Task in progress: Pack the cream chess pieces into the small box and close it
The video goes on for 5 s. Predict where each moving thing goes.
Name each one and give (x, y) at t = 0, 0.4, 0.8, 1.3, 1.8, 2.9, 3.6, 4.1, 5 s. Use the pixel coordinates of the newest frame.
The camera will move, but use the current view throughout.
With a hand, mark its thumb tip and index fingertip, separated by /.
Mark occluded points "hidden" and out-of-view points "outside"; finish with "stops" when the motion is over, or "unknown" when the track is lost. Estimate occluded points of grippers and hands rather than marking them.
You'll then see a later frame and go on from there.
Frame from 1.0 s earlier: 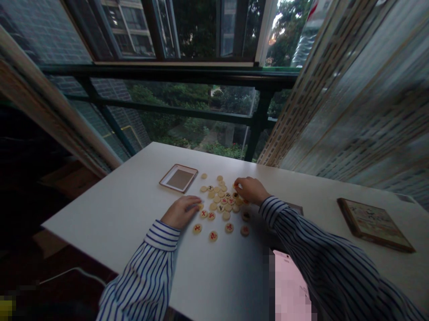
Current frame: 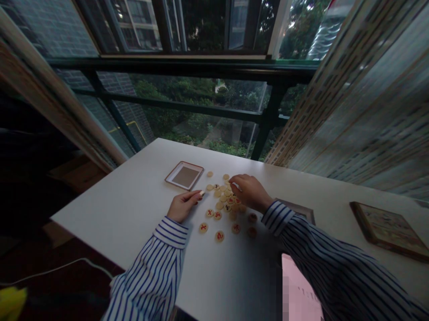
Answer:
cream chess piece with black character: (202, 193) (201, 194) (199, 194) (200, 192) (218, 195) (272, 201) (297, 198) (310, 197) (307, 193)
left hand: (202, 195)/(203, 192) (202, 194)/(202, 193) (197, 192)/(199, 192) (197, 192)/(199, 189) (215, 195)/(216, 191) (269, 198)/(267, 195) (292, 193)/(291, 191) (309, 193)/(305, 194) (307, 194)/(304, 190)
right hand: (232, 185)/(229, 184) (221, 190)/(218, 188) (216, 192)/(213, 190) (220, 193)/(216, 190) (235, 197)/(230, 193) (291, 204)/(283, 199) (308, 202)/(301, 197) (318, 197)/(314, 193) (317, 196)/(310, 193)

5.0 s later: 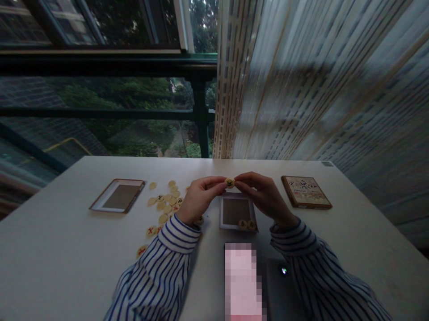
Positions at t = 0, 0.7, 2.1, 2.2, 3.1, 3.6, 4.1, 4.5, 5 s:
cream chess piece with black character: (230, 183) (232, 186) (230, 185) (231, 186) (229, 190) (231, 194) (230, 197) hidden hidden
left hand: (228, 184)/(229, 180) (231, 189)/(233, 183) (229, 189)/(229, 183) (230, 189)/(230, 183) (228, 189)/(230, 187) (228, 194)/(229, 194) (228, 197)/(229, 196) (226, 198)/(228, 196) (222, 202)/(224, 197)
right hand: (236, 184)/(234, 182) (235, 187)/(233, 185) (235, 186)/(233, 181) (235, 186)/(233, 182) (233, 196)/(228, 187) (232, 201)/(228, 195) (232, 202)/(229, 199) (232, 205)/(228, 201) (235, 213)/(234, 213)

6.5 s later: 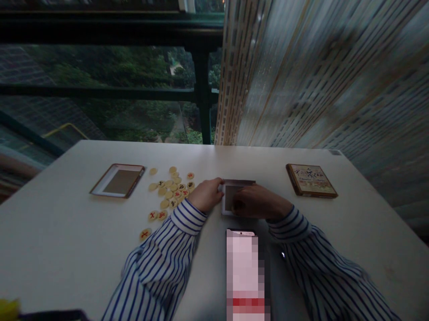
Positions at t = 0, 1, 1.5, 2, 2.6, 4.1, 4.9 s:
left hand: (222, 193)/(225, 185) (222, 194)/(225, 184) (222, 193)/(226, 184) (222, 194)/(226, 184) (222, 193)/(226, 184) (221, 190)/(225, 181) (201, 178)/(201, 176)

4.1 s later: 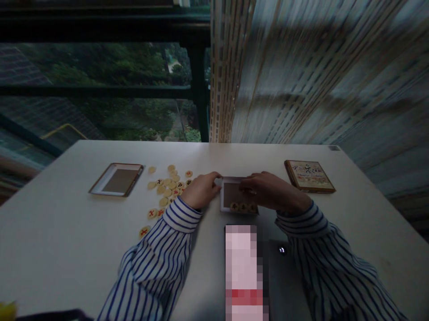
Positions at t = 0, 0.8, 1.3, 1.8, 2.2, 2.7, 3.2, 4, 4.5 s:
cream chess piece with black character: hidden (178, 207) (178, 207) (178, 207) (178, 207) (178, 207) (177, 208) (178, 209) (171, 199)
left hand: (219, 187)/(223, 178) (198, 175)/(198, 173) (158, 188)/(161, 186) (156, 182)/(160, 180) (153, 187)/(157, 185) (148, 193)/(152, 189) (151, 194)/(156, 190) (156, 194)/(160, 190) (160, 195)/(163, 189)
right hand: (247, 193)/(243, 195) (248, 182)/(247, 187) (239, 180)/(236, 182) (220, 183)/(219, 183) (196, 189)/(195, 186) (179, 209)/(179, 210) (178, 213)/(180, 213) (180, 213)/(181, 213) (172, 203)/(172, 199)

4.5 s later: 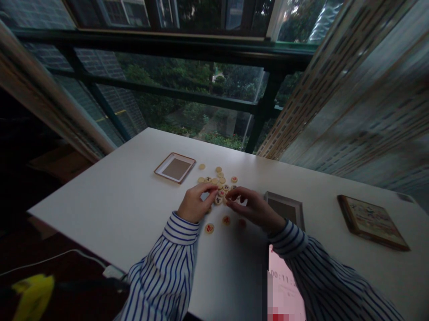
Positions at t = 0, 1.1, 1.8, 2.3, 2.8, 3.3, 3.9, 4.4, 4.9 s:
cream chess piece with black character: (225, 200) (229, 197) (229, 196) (231, 196) (242, 199) (262, 201) (282, 201) (286, 199) (283, 196)
left hand: (217, 192)/(218, 188) (226, 199)/(227, 194) (227, 197)/(225, 192) (229, 197)/(225, 193) (242, 201)/(237, 195) (264, 203)/(258, 195) (286, 202)/(279, 193) (291, 199)/(286, 189) (287, 195)/(282, 186)
right hand: (228, 204)/(226, 200) (233, 199)/(231, 198) (234, 197)/(231, 195) (236, 198)/(232, 196) (248, 201)/(243, 200) (272, 204)/(265, 201) (292, 204)/(284, 200) (295, 201)/(288, 198) (291, 204)/(284, 197)

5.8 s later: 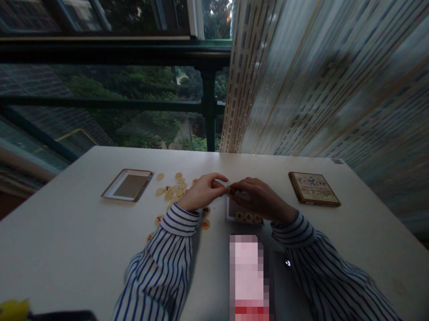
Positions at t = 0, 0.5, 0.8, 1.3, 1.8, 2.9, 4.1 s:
cream chess piece with black character: (231, 190) (232, 195) (232, 201) (232, 206) hidden hidden hidden
left hand: (230, 189)/(230, 184) (227, 194)/(229, 187) (225, 194)/(226, 189) (224, 198)/(228, 191) stops
right hand: (233, 198)/(229, 191) (232, 202)/(230, 199) (233, 206)/(231, 204) (234, 212)/(234, 212) (232, 214)/(234, 214) (231, 214)/(234, 215) (233, 216)/(232, 218)

